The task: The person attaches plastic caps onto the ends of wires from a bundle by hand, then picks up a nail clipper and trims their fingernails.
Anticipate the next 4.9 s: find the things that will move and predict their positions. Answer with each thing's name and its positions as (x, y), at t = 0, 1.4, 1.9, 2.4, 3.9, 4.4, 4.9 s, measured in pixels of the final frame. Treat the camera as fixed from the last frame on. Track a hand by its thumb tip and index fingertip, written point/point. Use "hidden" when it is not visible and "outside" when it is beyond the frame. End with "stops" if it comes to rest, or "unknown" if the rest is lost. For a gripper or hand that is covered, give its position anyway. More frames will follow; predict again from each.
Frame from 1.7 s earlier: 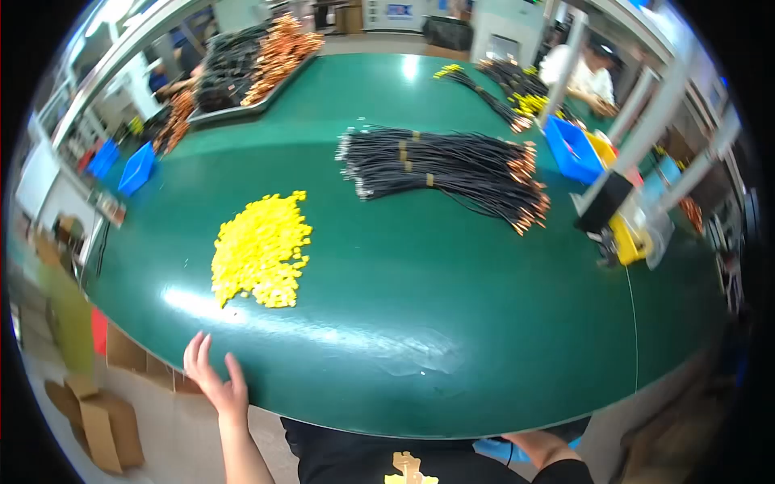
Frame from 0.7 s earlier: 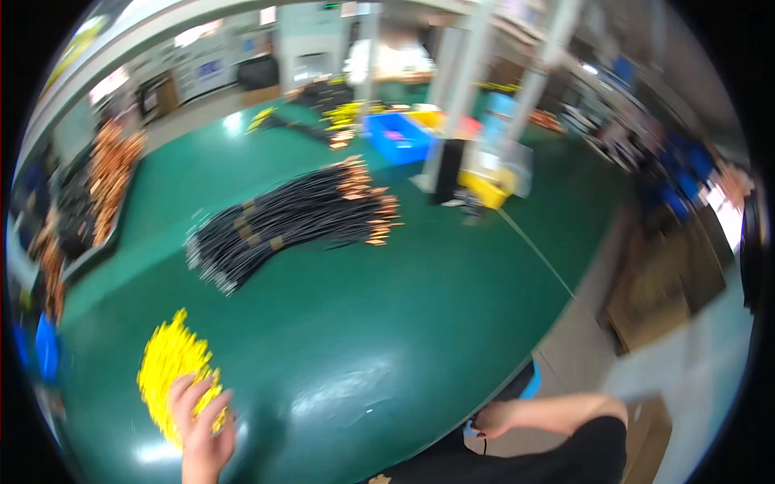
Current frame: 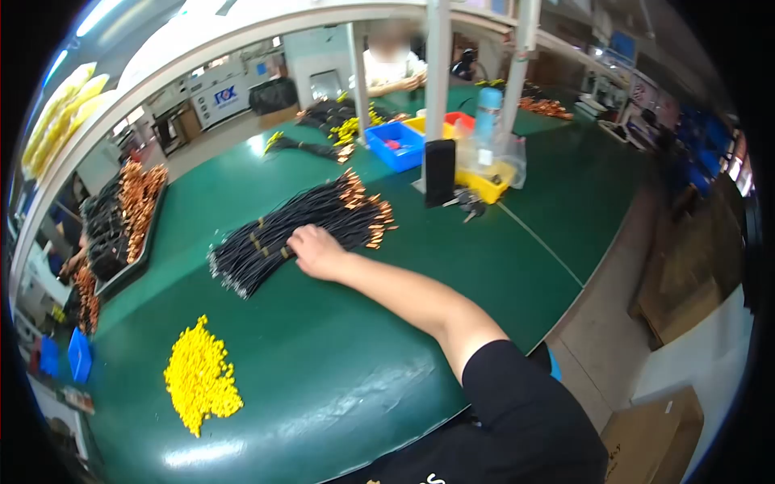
bundle of black wires: (309, 246) (335, 321) (335, 340) (335, 344) (332, 349) (355, 343) (347, 341)
left hand: (206, 467)/(197, 468) (294, 403)/(289, 380) (258, 362)/(234, 338) (271, 372)/(262, 352) (273, 367)/(275, 370) (280, 376)/(286, 382) (266, 371)/(264, 368)
right hand: (297, 263)/(294, 249) (286, 348)/(282, 327) (283, 358)/(284, 350) (280, 358)/(272, 346) (286, 367)/(284, 368) (289, 372)/(293, 375) (284, 361)/(283, 366)

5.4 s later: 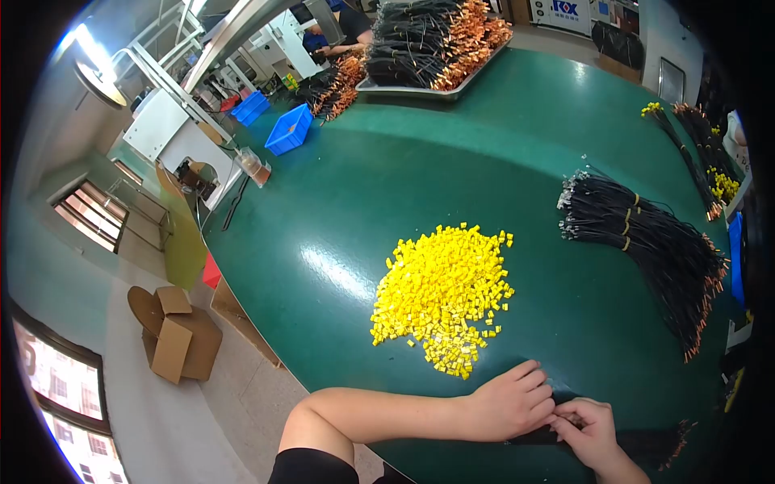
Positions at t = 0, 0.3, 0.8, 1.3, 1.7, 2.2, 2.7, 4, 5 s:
bundle of black wires: (596, 438) (593, 433) (590, 432) (613, 442) (610, 441) (611, 431) (629, 431) (604, 449) (636, 454)
left hand: (549, 418)/(538, 406) (549, 418)/(537, 406) (539, 421)/(542, 404) (543, 436)/(567, 411) (543, 431)/(558, 403) (540, 433)/(536, 418) (529, 449)/(520, 439) (535, 361)/(534, 355) (544, 398)/(547, 396)
right hand: (553, 425)/(555, 416) (552, 427)/(560, 412) (561, 407)/(566, 390) (575, 397)/(580, 391) (582, 391)/(580, 381) (581, 386)/(576, 384) (670, 356)/(660, 355) (555, 420)/(551, 419) (565, 414)/(560, 411)

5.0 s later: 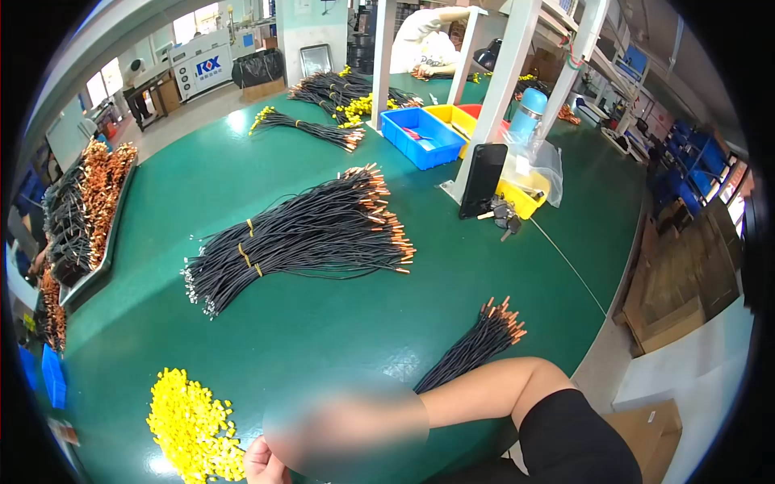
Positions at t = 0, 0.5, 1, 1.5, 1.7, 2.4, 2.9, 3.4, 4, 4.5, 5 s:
bundle of black wires: (436, 378) (342, 427) (345, 423) (354, 424) (358, 423) (344, 419) (341, 432) (341, 425) (350, 424) stops
yellow plastic cap: hidden (294, 438) (303, 446) (312, 445) (312, 445) (310, 452) (291, 458) hidden hidden hidden hidden
left hand: (284, 443)/(289, 437) (285, 443)/(290, 434) (302, 451)/(299, 437) (308, 449)/(302, 438) (311, 449)/(303, 438) (299, 455)/(284, 441) (258, 435)/(253, 431) (292, 452)/(292, 442) (307, 459)/(300, 444) (312, 464)/(299, 455) (225, 408)/(213, 404)
right hand: (308, 439)/(312, 435) (308, 436)/(310, 436) (319, 440)/(318, 437) (328, 444)/(324, 438) (328, 444)/(322, 435) (314, 437)/(305, 430) (313, 446)/(306, 443) (308, 444)/(310, 440) (318, 448)/(320, 442) (321, 457)/(314, 450) (324, 451)/(310, 449)

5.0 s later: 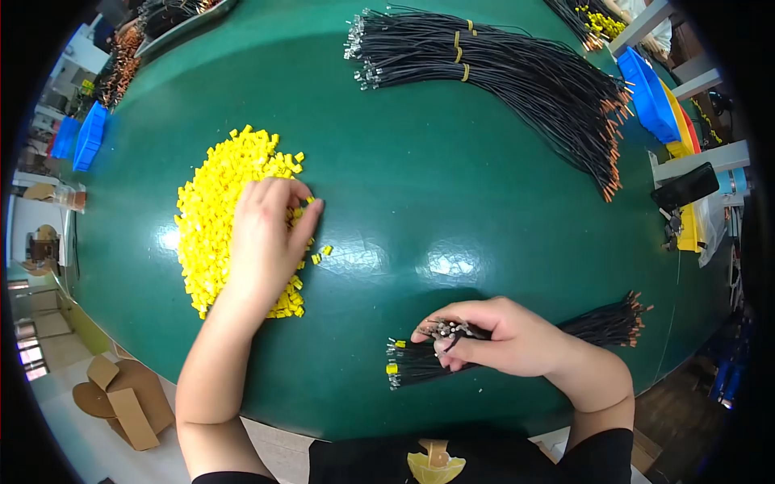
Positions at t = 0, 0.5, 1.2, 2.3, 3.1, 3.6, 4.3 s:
bundle of black wires: (515, 345) (506, 354) (511, 347) (532, 360) (523, 355) (522, 341) (509, 354)
yellow plastic cap: (310, 201) (391, 310) (413, 325) hidden (427, 362) hidden hidden
left hand: (316, 214)/(301, 200) (390, 318)/(385, 311) (400, 331)/(414, 314) (421, 356)/(427, 336) (419, 358)/(424, 351) (382, 335)/(373, 319) (397, 338)/(406, 316)
right hand: (445, 354)/(423, 338) (442, 352)/(438, 344) (443, 346)/(433, 339) (448, 357)/(451, 351) (449, 362)/(448, 356) (460, 337)/(446, 328) (435, 355)/(427, 348)

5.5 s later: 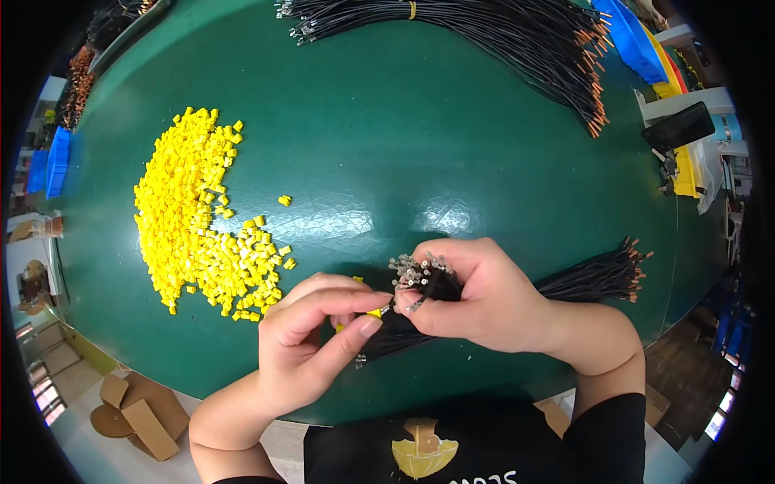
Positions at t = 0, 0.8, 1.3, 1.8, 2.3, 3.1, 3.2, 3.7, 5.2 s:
bundle of black wires: (496, 305) (502, 311) (504, 315) (515, 317) (553, 332) (569, 295) (568, 296) (546, 317) (539, 332)
yellow plastic cap: (374, 313) (382, 328) (387, 338) hidden hidden hidden hidden hidden hidden
left hand: (373, 326)/(378, 303) (380, 334)/(378, 313) (378, 338)/(373, 332) (379, 369)/(367, 355) (387, 329)/(372, 319) (397, 331)/(427, 308) (399, 333)/(428, 312) (302, 229)/(292, 182) (358, 314)/(361, 293)
right hand: (408, 313)/(410, 308) (410, 338)/(404, 331) (409, 343)/(402, 338) (410, 334)/(403, 324) (439, 272)/(416, 264) (453, 304)/(443, 286) (457, 311)/(446, 297) (455, 310)/(447, 303) (455, 309)/(449, 311)

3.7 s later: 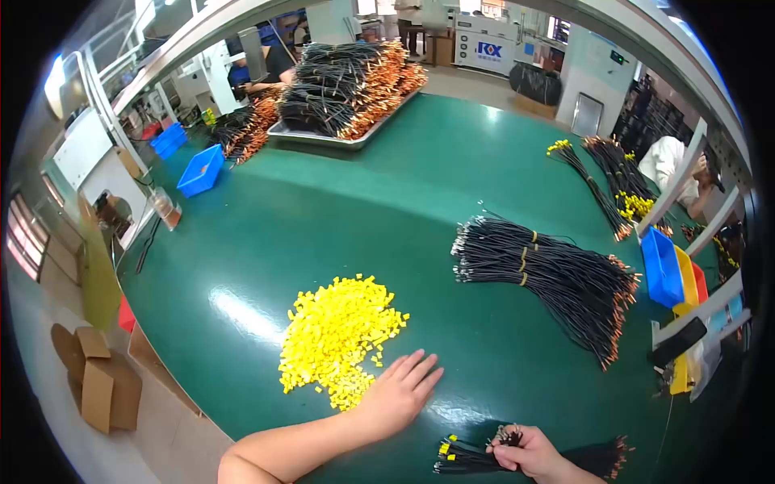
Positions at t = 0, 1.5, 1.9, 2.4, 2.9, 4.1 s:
bundle of black wires: (539, 460) (533, 468) (525, 474) (511, 451) (518, 448) (521, 450)
left hand: (429, 394)/(438, 369) (452, 441)/(461, 431) (455, 437)/(467, 428) (447, 426)/(458, 419) (455, 436)/(464, 430) (453, 448)/(461, 440)
right hand: (495, 451)/(491, 448) (494, 452)/(490, 453) (488, 453)/(486, 453) (472, 439)/(468, 438) (474, 445)/(469, 441) (472, 453)/(470, 448)

